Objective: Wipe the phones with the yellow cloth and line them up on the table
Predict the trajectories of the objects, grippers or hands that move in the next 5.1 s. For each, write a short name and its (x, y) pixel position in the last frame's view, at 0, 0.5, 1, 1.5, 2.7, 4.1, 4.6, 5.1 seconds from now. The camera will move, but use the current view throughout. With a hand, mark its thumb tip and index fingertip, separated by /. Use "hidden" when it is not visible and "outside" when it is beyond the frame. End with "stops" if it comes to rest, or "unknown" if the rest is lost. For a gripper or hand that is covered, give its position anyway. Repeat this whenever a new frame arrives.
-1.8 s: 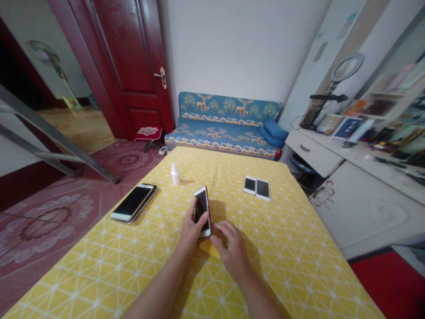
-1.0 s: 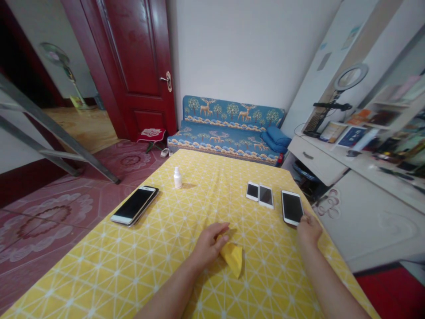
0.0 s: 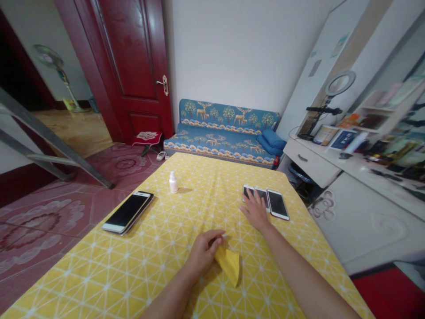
yellow cloth: (229, 264) (229, 264) (212, 259) (215, 261) (216, 261) (217, 241) (232, 230) (230, 237)
slim white phone: (126, 211) (126, 211) (126, 211) (135, 207) (149, 213) (221, 232) (228, 253) (228, 255)
left hand: (223, 238)/(226, 232) (221, 238)/(225, 232) (199, 221)/(204, 217) (147, 211)/(123, 198) (147, 227)/(138, 206) (214, 231)/(225, 240) (223, 245)/(235, 240) (229, 253)/(236, 244)
right hand: (242, 205)/(242, 195) (240, 206)/(240, 197) (206, 261)/(213, 256) (213, 261)/(211, 257) (214, 261)/(212, 257) (221, 248)/(215, 240) (236, 236)/(231, 226) (236, 242)/(227, 238)

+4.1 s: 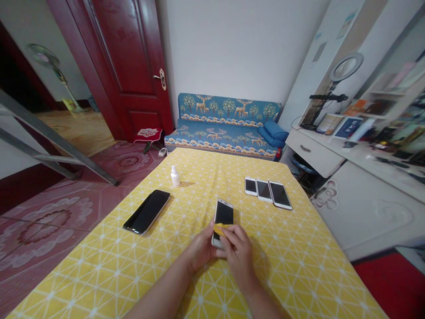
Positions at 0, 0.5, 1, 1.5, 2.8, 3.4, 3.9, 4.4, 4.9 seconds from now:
yellow cloth: (219, 229) (233, 219) (231, 225) (210, 242) (260, 222) (252, 226) (230, 227) (211, 245) (236, 220)
slim white phone: (223, 222) (230, 240) (230, 242) hidden (235, 239) (235, 243) (230, 230) (216, 221) (227, 236)
left hand: (216, 221)/(227, 229) (225, 233)/(237, 229) (231, 241)/(238, 232) unknown
right hand: (223, 236)/(217, 229) (237, 225)/(232, 216) (237, 230)/(229, 226) (217, 247)/(209, 244) (263, 219)/(263, 215) (252, 219)/(252, 221) (238, 236)/(231, 233) (217, 247)/(211, 248) (241, 226)/(237, 222)

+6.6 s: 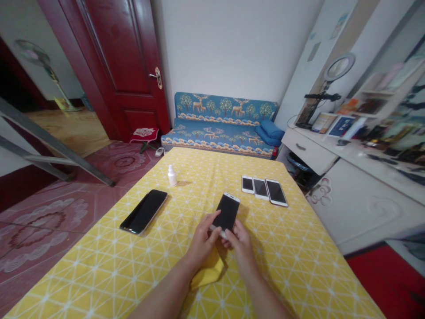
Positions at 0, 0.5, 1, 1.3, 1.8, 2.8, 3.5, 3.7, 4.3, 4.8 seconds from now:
yellow cloth: (209, 270) (209, 270) (209, 270) (209, 270) (209, 270) (232, 223) (218, 226) (199, 243) (237, 216) (201, 249)
slim white phone: (226, 215) (247, 219) (273, 223) (286, 221) (291, 223) stops
black phone: (144, 210) (144, 210) (144, 210) (144, 210) (143, 211) (202, 227) (211, 228) (209, 224) (222, 249) (214, 226)
left hand: (221, 228)/(221, 212) (223, 229)/(225, 220) (222, 230)/(227, 225) (222, 230)/(227, 226) (171, 207)/(165, 196) (201, 214)/(206, 212) (205, 218)/(217, 218) (204, 216)/(219, 222) (219, 243)/(228, 224) (213, 228)/(218, 219)
right hand: (225, 227)/(226, 217) (247, 225)/(253, 214) (271, 229)/(280, 219) (282, 226)/(290, 219) (221, 255)/(219, 232) (233, 223)/(231, 225) (223, 233)/(215, 228) (208, 247)/(198, 245) (240, 219)/(234, 211) (212, 254)/(201, 247)

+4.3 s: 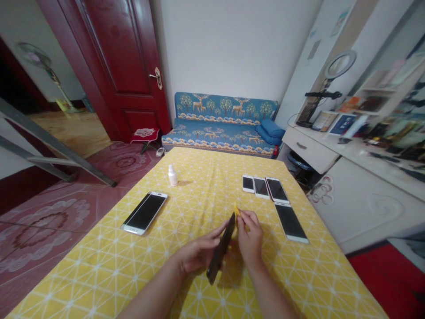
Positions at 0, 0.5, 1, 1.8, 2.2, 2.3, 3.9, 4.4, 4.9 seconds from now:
yellow cloth: (237, 215) (201, 247) (197, 246) (248, 222) (238, 219) (235, 219) (211, 248) (216, 265) (216, 265)
black phone: (222, 247) (214, 225) (199, 226) (221, 245) (215, 239) (212, 234) (200, 219) (240, 220) (262, 219)
left hand: (219, 242)/(228, 223) (213, 227)/(218, 218) (196, 215)/(214, 213) (221, 232)/(226, 219) (215, 226)/(228, 234) (209, 225)/(225, 239) (202, 214)/(200, 204) (217, 227)/(211, 206) (218, 227)/(217, 213)
right hand: (240, 218)/(234, 210) (212, 253)/(200, 246) (208, 247)/(197, 249) (248, 219)/(246, 216) (237, 219)/(237, 215) (233, 220)/(234, 215) (216, 239)/(213, 246) (244, 221)/(250, 209) (251, 227)/(260, 215)

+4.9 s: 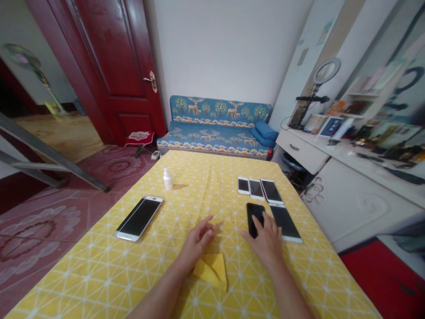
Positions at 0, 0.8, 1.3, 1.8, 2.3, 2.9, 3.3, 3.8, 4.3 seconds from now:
yellow cloth: (212, 269) (212, 269) (212, 269) (205, 265) (205, 263) (226, 232) (234, 223) (199, 244) (238, 215)
white phone with rounded corners: (141, 218) (141, 218) (141, 218) (144, 215) (144, 216) (194, 218) (211, 229) (211, 226) (220, 241)
left hand: (214, 230)/(213, 216) (214, 232)/(216, 221) (180, 214)/(182, 204) (150, 217)/(137, 207) (157, 219)/(133, 211) (197, 219)/(196, 217) (209, 226)/(215, 221) (198, 218)/(214, 236) (213, 230)/(229, 245)
right hand: (247, 229)/(255, 216) (254, 220)/(258, 209) (248, 222)/(249, 212) (204, 301)/(199, 261) (205, 286)/(202, 260) (225, 229)/(227, 237) (236, 224)/(232, 231) (206, 245)/(197, 235) (241, 216)/(240, 211)

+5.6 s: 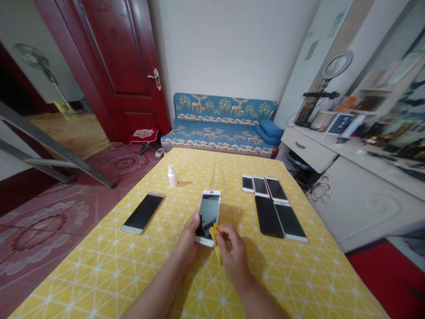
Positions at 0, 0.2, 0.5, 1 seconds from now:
yellow cloth: (215, 238) (216, 236) (216, 235) (242, 220)
white phone with rounded corners: (208, 217) (212, 222) (214, 221) (224, 233)
left hand: (203, 214)/(206, 210) (205, 216)/(208, 209) (218, 237)/(212, 210) (220, 256)/(228, 230)
right hand: (220, 234)/(217, 234) (220, 237)/(218, 234) (220, 237)/(217, 234) (247, 217)/(242, 212)

